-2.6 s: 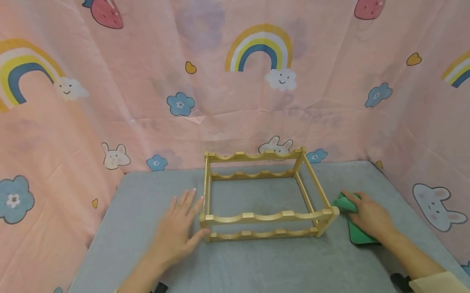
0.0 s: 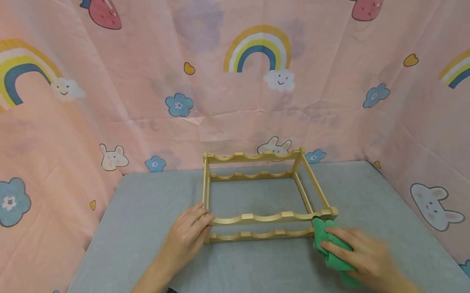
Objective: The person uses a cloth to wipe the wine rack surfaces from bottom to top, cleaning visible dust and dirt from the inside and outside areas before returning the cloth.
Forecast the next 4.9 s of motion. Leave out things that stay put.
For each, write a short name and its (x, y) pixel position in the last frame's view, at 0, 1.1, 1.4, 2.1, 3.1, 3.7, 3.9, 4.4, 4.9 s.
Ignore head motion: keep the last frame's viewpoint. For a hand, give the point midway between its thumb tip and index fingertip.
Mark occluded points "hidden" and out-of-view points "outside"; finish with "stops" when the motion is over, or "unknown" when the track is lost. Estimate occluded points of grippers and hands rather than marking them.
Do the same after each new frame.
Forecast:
green cloth: (337, 249) (317, 250) (308, 249) (278, 248) (240, 247) (250, 249) (258, 250) (282, 250) (304, 250)
right hand: (332, 249) (304, 241) (295, 236) (266, 244) (229, 248) (237, 250) (244, 251) (267, 243) (290, 243)

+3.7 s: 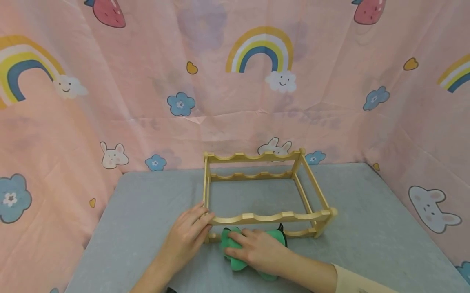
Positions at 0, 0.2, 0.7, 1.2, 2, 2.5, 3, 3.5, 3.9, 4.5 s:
green cloth: (250, 249) (258, 250) (282, 250) (303, 250) (328, 248) (338, 243) (348, 237) (340, 233) (324, 231) (305, 229)
right hand: (237, 250) (244, 250) (267, 243) (290, 243) (316, 242) (328, 242) (338, 240) (330, 234) (314, 233) (292, 231)

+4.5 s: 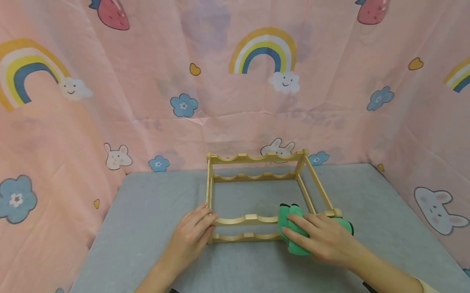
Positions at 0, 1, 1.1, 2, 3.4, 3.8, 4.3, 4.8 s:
green cloth: (309, 230) (259, 232) (254, 233) (286, 231) (349, 231) (352, 223) (351, 216) (356, 209)
right hand: (296, 233) (243, 235) (239, 236) (270, 232) (332, 233) (336, 225) (338, 212) (339, 205)

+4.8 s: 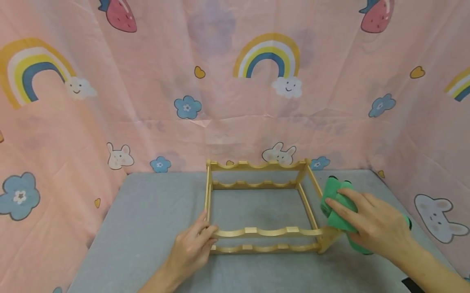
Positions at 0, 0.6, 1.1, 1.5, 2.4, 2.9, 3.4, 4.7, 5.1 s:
wooden wine rack: (267, 208) (267, 218) stops
green cloth: (357, 214) (334, 190) (306, 170) (287, 162) (244, 190) (236, 200) (238, 200) (262, 198) (248, 199)
left hand: (225, 231) (223, 245) stops
right hand: (340, 210) (320, 187) (289, 170) (277, 162) (233, 191) (225, 198) (228, 200) (255, 196) (242, 197)

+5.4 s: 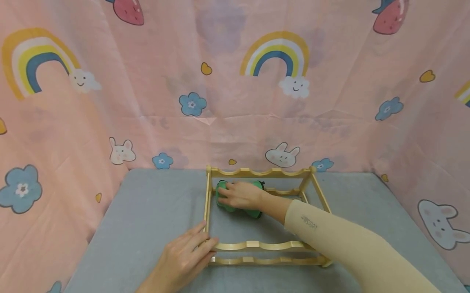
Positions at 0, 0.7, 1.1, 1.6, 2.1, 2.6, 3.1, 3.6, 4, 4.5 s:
green cloth: (239, 198) (237, 195) (243, 187) (267, 181) (293, 178) (293, 179) (271, 179) (238, 180) (238, 182) (267, 181)
right hand: (231, 198) (226, 195) (235, 189) (262, 183) (287, 176) (287, 175) (265, 177) (233, 180) (232, 183) (262, 181)

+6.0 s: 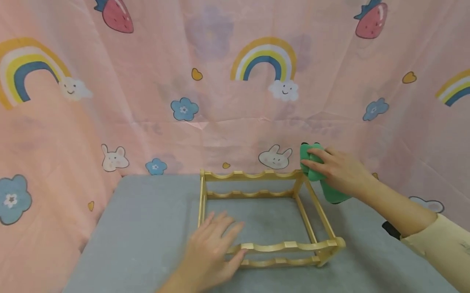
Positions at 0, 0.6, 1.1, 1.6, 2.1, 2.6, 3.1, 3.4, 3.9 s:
wooden wine rack: (263, 221) (263, 221) (263, 221) (262, 221) (262, 221) (259, 221) (275, 217) (278, 214) (268, 209)
green cloth: (323, 172) (365, 184) (376, 202) (375, 204) (374, 205) (376, 205) (382, 206) stops
left hand: (251, 235) (302, 245) (327, 253) (323, 243) (328, 248) (323, 253) (301, 273) (282, 272) (244, 237)
right hand: (317, 168) (360, 176) (373, 192) (368, 193) (368, 193) (365, 190) (377, 193) stops

